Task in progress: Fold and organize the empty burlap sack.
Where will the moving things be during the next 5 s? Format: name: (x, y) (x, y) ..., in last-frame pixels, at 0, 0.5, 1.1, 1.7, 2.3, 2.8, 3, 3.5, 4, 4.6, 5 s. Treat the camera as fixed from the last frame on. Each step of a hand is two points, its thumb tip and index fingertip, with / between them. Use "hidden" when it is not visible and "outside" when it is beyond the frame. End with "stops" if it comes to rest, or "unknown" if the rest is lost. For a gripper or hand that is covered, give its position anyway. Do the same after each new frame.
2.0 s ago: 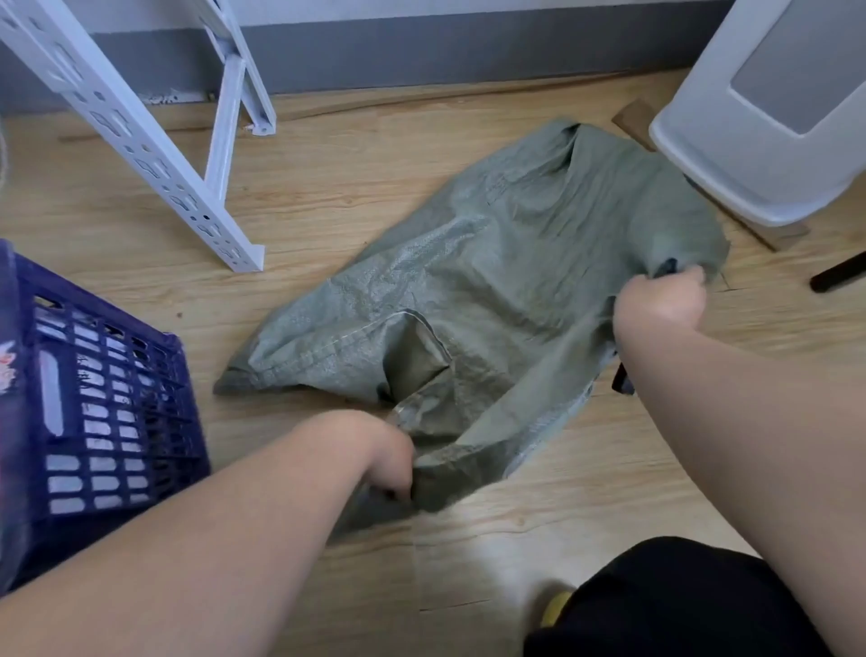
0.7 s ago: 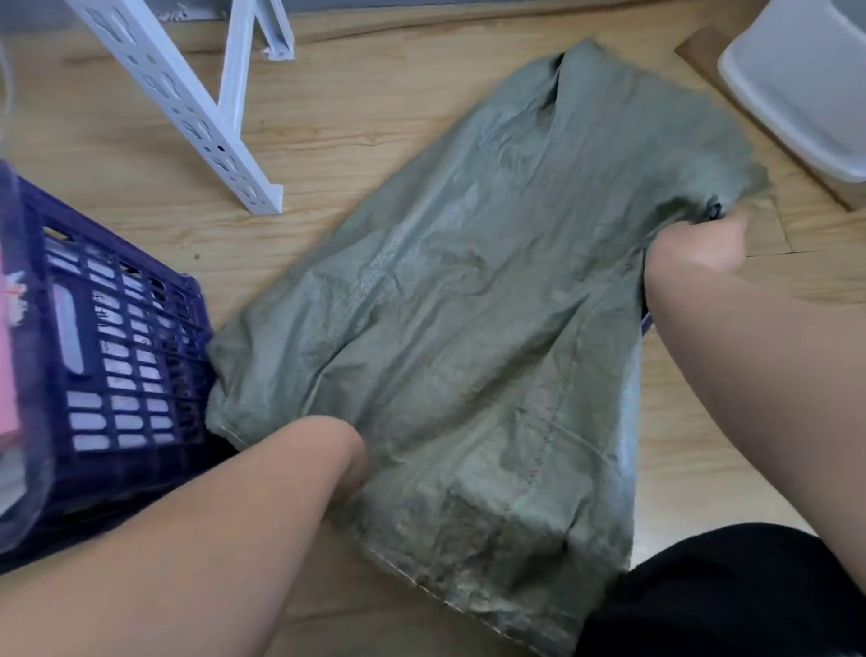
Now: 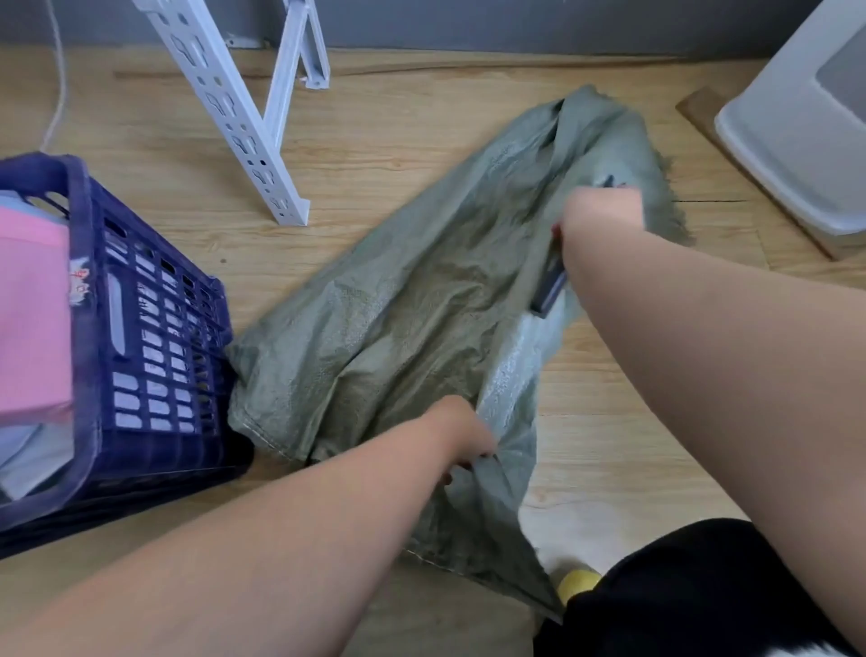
green woven sack: (453, 318) (420, 246) (438, 241) (488, 233) (519, 231) (497, 224) (492, 232) (495, 197) (449, 201) (481, 199) (474, 239)
black utility knife: (568, 262) (503, 201) (454, 351) (508, 268) (421, 305) (460, 315) (481, 331) (472, 316) (553, 268) (617, 348) (518, 392)
left hand: (482, 447)/(472, 445) (247, 250)/(233, 231) (284, 391)/(210, 414) (363, 336)/(298, 357) (379, 374)/(391, 356) (314, 296)/(274, 297) (336, 307)/(339, 354) (377, 249)/(386, 246) (316, 323)/(312, 323) (309, 287)/(310, 290) (297, 329)/(288, 339)

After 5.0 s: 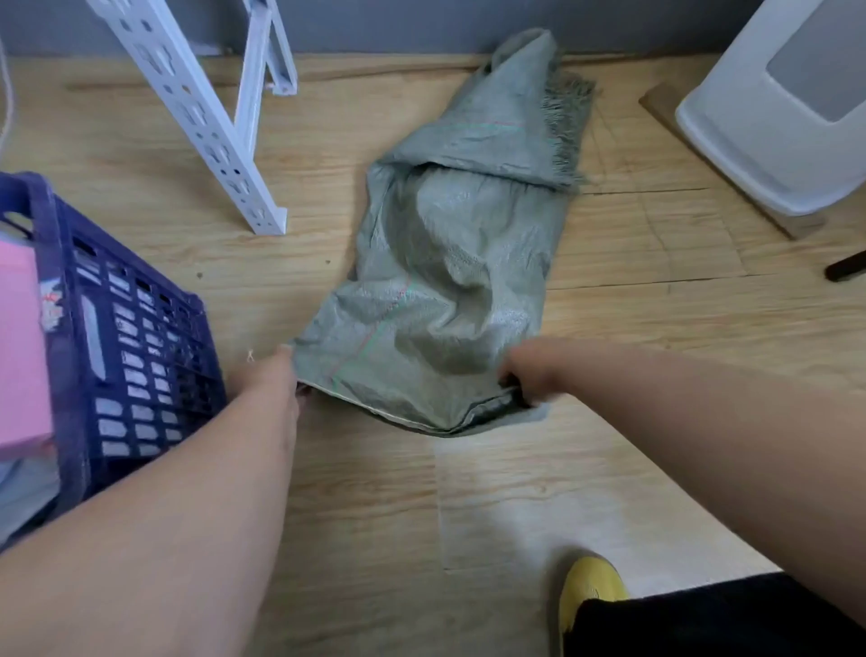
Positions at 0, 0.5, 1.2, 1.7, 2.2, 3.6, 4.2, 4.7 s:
green woven sack: (460, 237) (454, 274) (461, 276) (478, 294) (509, 262) (515, 264) (514, 289) (482, 327)
black utility knife: (514, 386) (526, 338) (502, 367) (487, 385) (459, 337) (572, 344) (492, 364) (488, 361)
left hand: (285, 340)/(275, 351) (332, 440)/(315, 409) (214, 385)/(194, 369) (281, 386)/(263, 378) (342, 275)/(317, 241) (411, 393)/(408, 367) (422, 470)/(425, 438) (430, 454)/(427, 417)
right hand: (534, 391)/(519, 398) (452, 323)/(463, 335) (535, 351)/(509, 307) (455, 380)/(449, 373) (409, 294)/(405, 292) (523, 314)/(535, 316) (506, 365)/(496, 361) (493, 286)/(464, 257)

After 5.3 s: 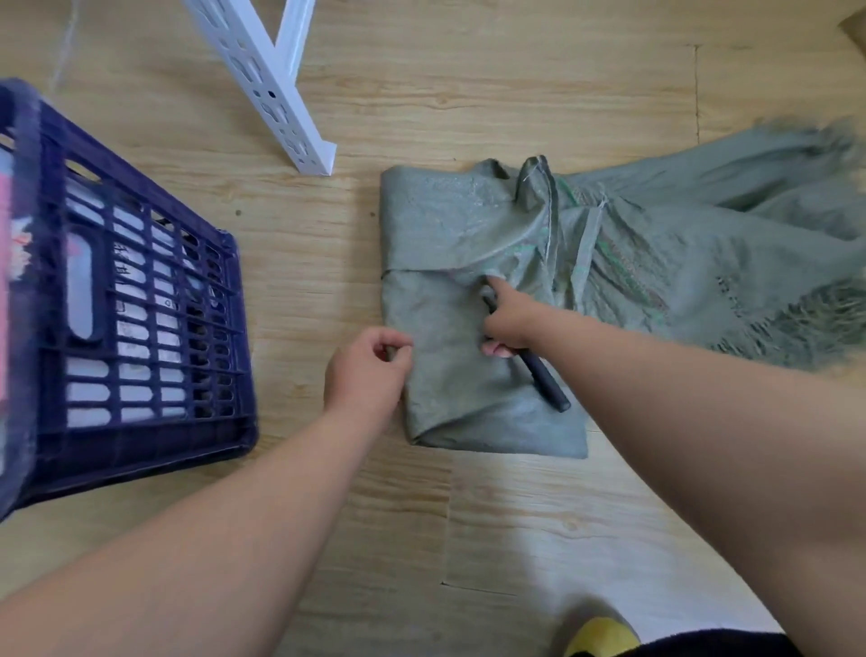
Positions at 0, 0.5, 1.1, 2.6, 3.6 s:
green woven sack: (541, 278) (430, 242) (499, 315) (564, 311) (470, 170)
black utility knife: (530, 360) (452, 339) hidden (646, 384) hidden
left hand: (408, 350)/(406, 335) (385, 295)/(399, 235) (456, 419)/(454, 382) (522, 405)/(514, 349) (366, 310)/(352, 273)
right hand: (500, 341)/(485, 275) (406, 307)/(388, 285) (527, 319)/(511, 294) (610, 297)/(622, 309) (468, 302)/(461, 258)

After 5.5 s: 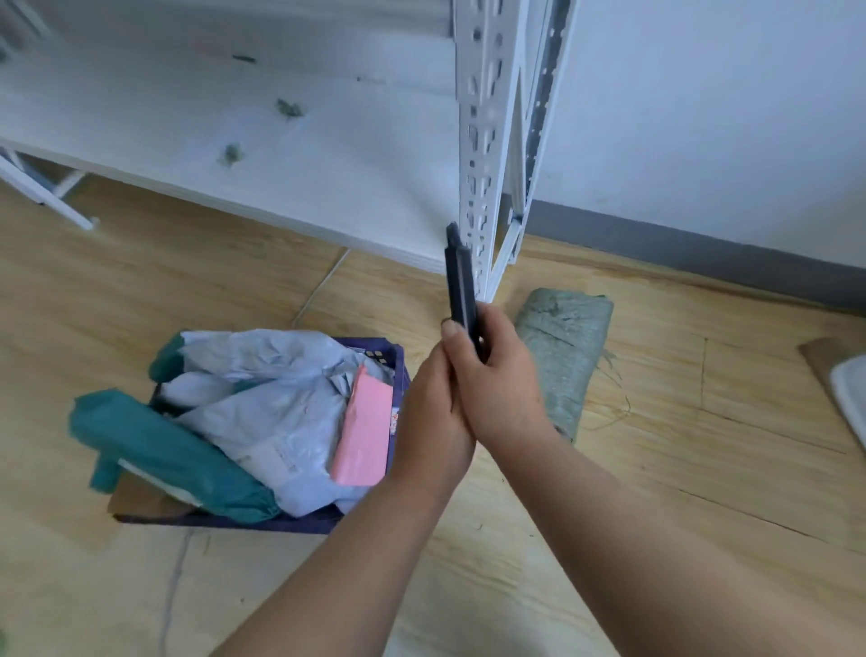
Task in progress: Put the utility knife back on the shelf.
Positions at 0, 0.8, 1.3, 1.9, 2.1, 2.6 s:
black utility knife: (463, 291) outside outside outside outside outside
left hand: (472, 365)/(473, 342) outside outside outside outside outside
right hand: (449, 325)/(449, 312) outside outside outside outside outside

